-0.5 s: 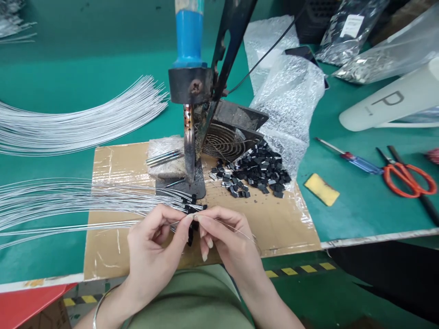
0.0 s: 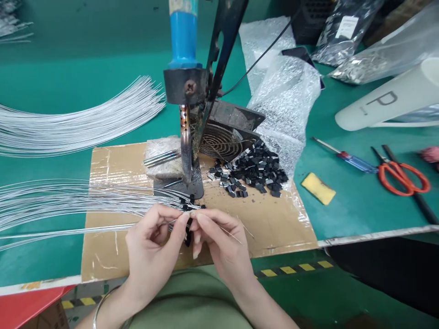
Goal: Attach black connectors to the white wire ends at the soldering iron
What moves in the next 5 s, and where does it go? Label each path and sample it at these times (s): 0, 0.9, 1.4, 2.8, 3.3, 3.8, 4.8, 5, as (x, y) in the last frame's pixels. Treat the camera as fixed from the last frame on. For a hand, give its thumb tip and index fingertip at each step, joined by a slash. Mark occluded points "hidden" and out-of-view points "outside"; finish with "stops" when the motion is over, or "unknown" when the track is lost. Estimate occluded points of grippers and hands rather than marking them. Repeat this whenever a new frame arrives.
thin solder wire: (230, 235) (296, 247) (245, 236) (230, 243) (236, 232) (234, 224) stops
small bunch of white wires: (89, 230) (91, 228) (96, 226) (95, 215) (96, 204) (95, 200) stops
small black connector: hidden (249, 197) (193, 213) (189, 204) (186, 194) (185, 189) stops
left hand: (183, 216)/(183, 221) (179, 214)/(180, 218) (189, 218)/(187, 226) (185, 206)/(186, 211) (182, 196)/(182, 200) (182, 190)/(183, 193) stops
right hand: (200, 216)/(191, 219) (254, 200)/(250, 201) (201, 212)/(197, 211) (206, 213)/(208, 226) (202, 209)/(211, 221) (201, 203)/(209, 213) stops

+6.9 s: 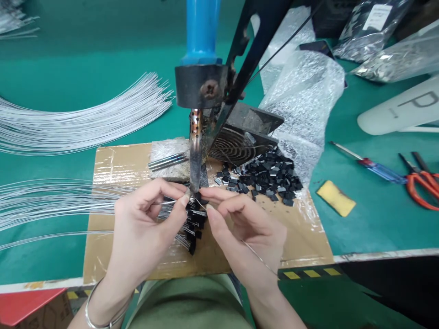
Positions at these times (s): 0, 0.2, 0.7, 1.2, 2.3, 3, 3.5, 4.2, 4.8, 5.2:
thin solder wire: (245, 243) (245, 243) (245, 245) (244, 246) (242, 250) (242, 252) (242, 253) (309, 238) (300, 231) (300, 232)
small bunch of white wires: (91, 209) (89, 209) (90, 209) (92, 209) (89, 210) (87, 211) (86, 211) (75, 207) hidden hidden
left hand: (187, 198)/(188, 204) (187, 198)/(189, 205) (185, 199)/(188, 206) (186, 199)/(189, 206) (186, 201)/(189, 207) (186, 201)/(189, 208) (188, 201)/(189, 208) (135, 199)/(138, 193) (102, 126)/(102, 130) (97, 125)/(95, 128)
right hand: (207, 209)/(214, 224) (208, 210)/(212, 225) (207, 210)/(211, 224) (207, 210)/(211, 225) (205, 211)/(208, 222) (204, 212)/(206, 221) (204, 211)/(205, 220) (275, 196)/(280, 208) (269, 194)/(274, 204) (268, 195)/(273, 205)

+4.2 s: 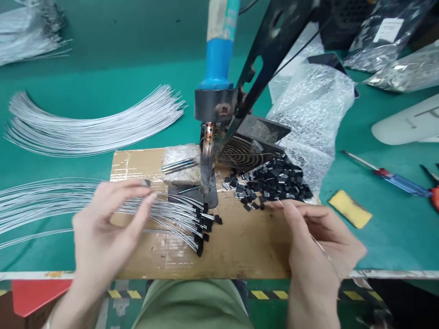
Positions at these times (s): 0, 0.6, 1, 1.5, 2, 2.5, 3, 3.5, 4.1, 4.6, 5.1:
thin solder wire: (318, 245) (310, 238) (309, 239) (284, 254) (252, 272) (254, 266) (249, 273) (250, 264) (251, 253) (254, 252) (256, 250)
small bunch of white wires: hidden (99, 143) (96, 143) (70, 191) (97, 206) (95, 210) (95, 215) (108, 216) stops
left hand: (149, 198)/(152, 192) (121, 131)/(120, 135) (118, 130)/(115, 133) (103, 217)/(92, 215) (142, 227)/(137, 237) (145, 233)/(139, 245) unknown
right hand: (284, 202)/(288, 214) (277, 200)/(283, 210) (276, 201)/(282, 211) (290, 214)/(274, 226) (204, 254)/(214, 264) (207, 247)/(217, 265) (208, 247)/(212, 264) (267, 217)/(239, 228) (208, 230)/(202, 230) (209, 232)/(205, 235) (213, 232)/(208, 236)

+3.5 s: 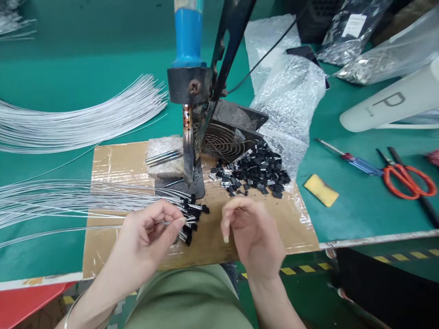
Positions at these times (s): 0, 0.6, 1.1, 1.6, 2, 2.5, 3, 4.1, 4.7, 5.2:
thin solder wire: (234, 247) (234, 237) (237, 236) (239, 234) (237, 233) (233, 232) (234, 233) (242, 230) (235, 232) (235, 230)
small bunch of white wires: (88, 215) (90, 215) (89, 216) (90, 216) (90, 219) (89, 224) (90, 223) (91, 216) stops
left hand: (183, 218)/(180, 230) (182, 217)/(180, 225) (183, 220)/(179, 230) (184, 220)/(181, 231) (185, 218)/(185, 228) (184, 213)/(183, 222) (182, 215)/(182, 221) (186, 221)/(184, 232) (181, 218)/(181, 222) (182, 221)/(184, 225)
right hand: (249, 202)/(224, 215) (195, 220)/(188, 221) (195, 222)/(192, 225) (198, 222)/(194, 226) (200, 217)/(194, 219) (202, 212)/(192, 211) (194, 216)/(192, 218) (198, 221)/(199, 228) (200, 217)/(195, 222) (199, 216)/(196, 224)

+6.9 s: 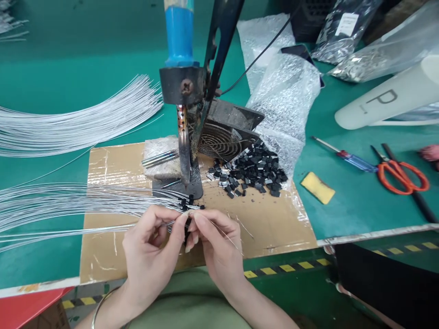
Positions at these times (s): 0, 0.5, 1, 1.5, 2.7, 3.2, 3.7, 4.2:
thin solder wire: (224, 234) (274, 227) (278, 237) (275, 242) (238, 242) (232, 229) (237, 238) (231, 233)
small bunch of white wires: (86, 230) (89, 230) (88, 228) (89, 224) (96, 219) (95, 217) (92, 209) (91, 203)
small black connector: hidden (236, 191) (235, 196) (239, 204) (191, 215) (189, 213) (186, 201) (183, 193)
left hand: (181, 217)/(179, 223) (179, 212)/(180, 215) (178, 213)/(178, 215) (177, 213)/(176, 217) (186, 218)/(188, 223) (184, 213)/(186, 219) (182, 202)/(183, 209) (180, 194)/(180, 197)
right hand: (195, 216)/(190, 221) (245, 191)/(243, 191) (242, 198)/(240, 200) (239, 204)/(240, 206) (197, 215)/(188, 209) (228, 212)/(212, 188) (212, 212)/(215, 223) (201, 206)/(207, 215)

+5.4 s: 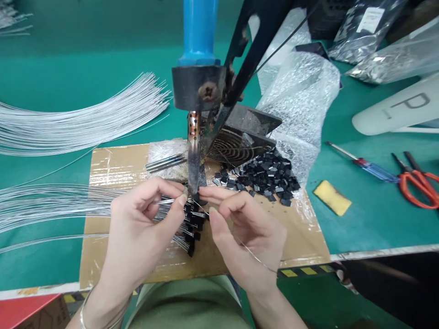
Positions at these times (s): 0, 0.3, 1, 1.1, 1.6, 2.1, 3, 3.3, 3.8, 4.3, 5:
thin solder wire: (244, 246) (244, 246) (243, 250) (242, 250) (242, 251) (241, 252) (241, 252) (240, 254) (237, 254) stops
right hand: (209, 212)/(219, 227) (208, 212)/(217, 227) (207, 214)/(213, 227) (206, 214)/(212, 226) (205, 213)/(212, 225) (205, 213)/(210, 225) (206, 212)/(210, 224) (205, 213)/(208, 224) (204, 213)/(208, 223) (201, 215)/(204, 222) (202, 213)/(204, 221)

